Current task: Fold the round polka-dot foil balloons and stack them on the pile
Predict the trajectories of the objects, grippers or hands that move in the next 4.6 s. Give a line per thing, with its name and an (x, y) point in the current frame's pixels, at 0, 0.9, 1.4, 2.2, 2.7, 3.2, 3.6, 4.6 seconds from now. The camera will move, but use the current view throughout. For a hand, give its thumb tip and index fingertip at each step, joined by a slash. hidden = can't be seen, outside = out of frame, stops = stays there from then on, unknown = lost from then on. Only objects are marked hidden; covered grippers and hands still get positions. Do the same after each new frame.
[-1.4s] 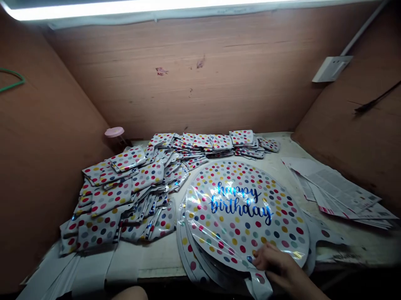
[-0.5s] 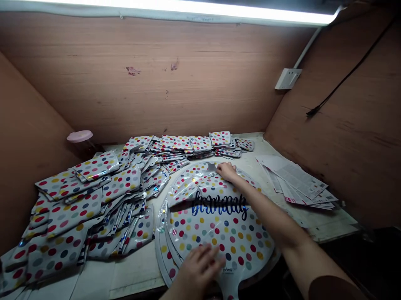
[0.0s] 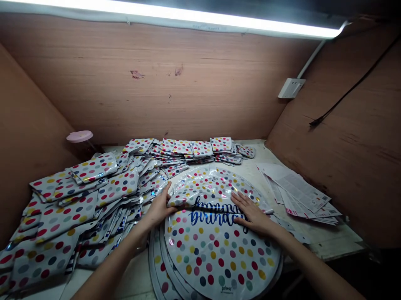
polka-dot foil birthday balloon: (210, 190) (213, 188) (214, 177) (214, 163) (229, 230) (213, 241) (209, 218) (216, 256)
left hand: (178, 208)/(171, 183) (173, 197)/(178, 195) (178, 172)/(179, 169) (219, 159)/(216, 158) (199, 192)/(209, 185) (199, 252)/(204, 243) (197, 227)/(194, 216) (197, 275)/(206, 274)
right hand: (235, 220)/(230, 198) (258, 198)/(253, 197) (248, 174)/(248, 174) (224, 193)/(224, 184) (228, 208)/(251, 190) (228, 248)/(222, 251) (216, 216)/(214, 204) outside/(220, 278)

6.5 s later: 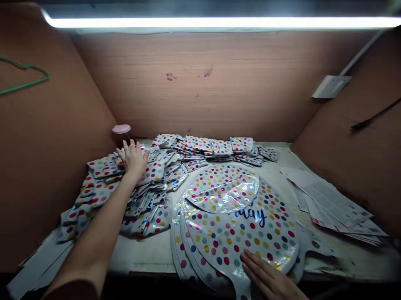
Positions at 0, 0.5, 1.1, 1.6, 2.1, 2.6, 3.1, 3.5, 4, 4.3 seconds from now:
polka-dot foil birthday balloon: (241, 221) (237, 209) (236, 208) (226, 190) (230, 187) (230, 188) (231, 187) (226, 187) (227, 173) (225, 173)
left hand: (158, 156)/(155, 147) (201, 171)/(203, 166) (230, 269)/(234, 269) (229, 281)/(235, 270) (222, 211)/(219, 192) unknown
right hand: (260, 282)/(242, 267) (257, 273)/(248, 270) (250, 241)/(253, 243) (236, 174)/(238, 175) (248, 209)/(238, 192) (267, 198)/(268, 193) (271, 200)/(268, 194) (265, 195)/(262, 196) (258, 170)/(259, 173) (254, 171)/(256, 170)

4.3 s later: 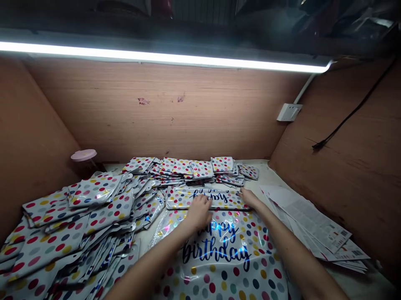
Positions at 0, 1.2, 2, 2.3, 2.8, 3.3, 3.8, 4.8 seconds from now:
polka-dot foil birthday balloon: (207, 198) (222, 278) outside (200, 260) (196, 239) (194, 258) outside (199, 271)
left hand: (206, 209)/(208, 195) (207, 289)/(217, 282) outside (183, 282)/(190, 265) (180, 264)/(189, 243) outside/(193, 267) outside (192, 283)/(186, 279)
right hand: (236, 193)/(238, 191) (244, 238)/(235, 251) outside/(212, 297) (217, 273)/(210, 273) (211, 262)/(207, 251) (214, 296)/(203, 284) outside (201, 282)/(194, 257)

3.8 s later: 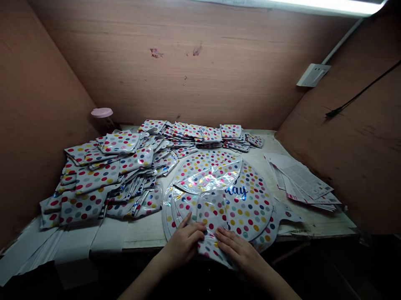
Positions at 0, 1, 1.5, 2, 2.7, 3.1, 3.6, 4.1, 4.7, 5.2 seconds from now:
polka-dot foil birthday balloon: (212, 223) (207, 205) (113, 153) (84, 152) stops
polka-dot foil birthday balloon: (238, 200) (238, 200) (238, 200) (238, 200) (225, 188) (221, 185) (216, 173) (218, 175) (214, 172) (216, 168)
folded polka-dot balloon packet: (212, 134) (212, 134) (212, 134) (212, 134) (212, 134) (212, 134) (212, 134) (216, 147) (197, 127) (204, 131)
left hand: (198, 240)/(206, 241) (203, 209)/(198, 207) (99, 165)/(99, 164) (164, 182)/(167, 172) (222, 233)/(222, 219) (216, 245)/(215, 253) (212, 200)/(211, 181) (215, 149)/(199, 144) (198, 122)/(191, 113) (202, 187)/(210, 174)
right hand: (227, 265)/(216, 246) (209, 209)/(205, 194) (228, 236)/(222, 219) unknown

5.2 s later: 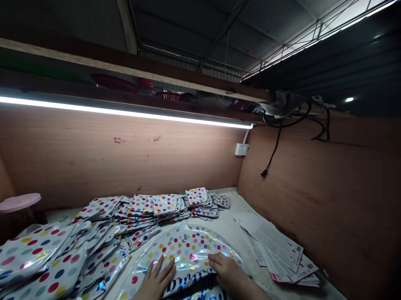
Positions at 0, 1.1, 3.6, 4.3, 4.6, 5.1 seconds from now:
polka-dot foil birthday balloon: (185, 254) (179, 240) (166, 241) (180, 163) (180, 204) outside
left hand: outside/(177, 270) (169, 250)/(173, 237) (180, 244)/(185, 238) (167, 167)/(162, 174) unknown
right hand: (220, 278)/(205, 263) (216, 228)/(218, 227) (165, 215)/(160, 196) (187, 266)/(187, 243) (186, 271)/(205, 232) outside

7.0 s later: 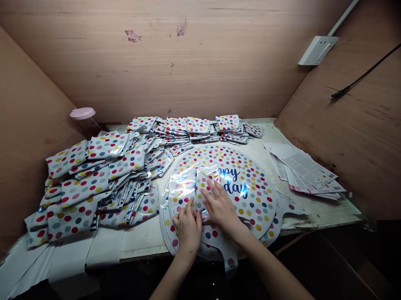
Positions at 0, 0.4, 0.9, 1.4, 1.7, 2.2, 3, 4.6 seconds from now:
polka-dot foil birthday balloon: (207, 193) (210, 199) (212, 209) (208, 196) (206, 197) (208, 197) (207, 196) (201, 124)
left hand: (198, 210)/(194, 200) (210, 228)/(211, 202) (198, 217)/(206, 217) (196, 201)/(196, 197) (201, 203)/(208, 189) (206, 205)/(209, 189) (207, 205)/(208, 189) unknown
right hand: (208, 199)/(205, 187) (222, 225)/(215, 210) (231, 234)/(221, 226) (212, 214)/(207, 195) (207, 219)/(203, 194) (222, 185)/(220, 190) (214, 190)/(212, 180) (205, 140)/(205, 128)

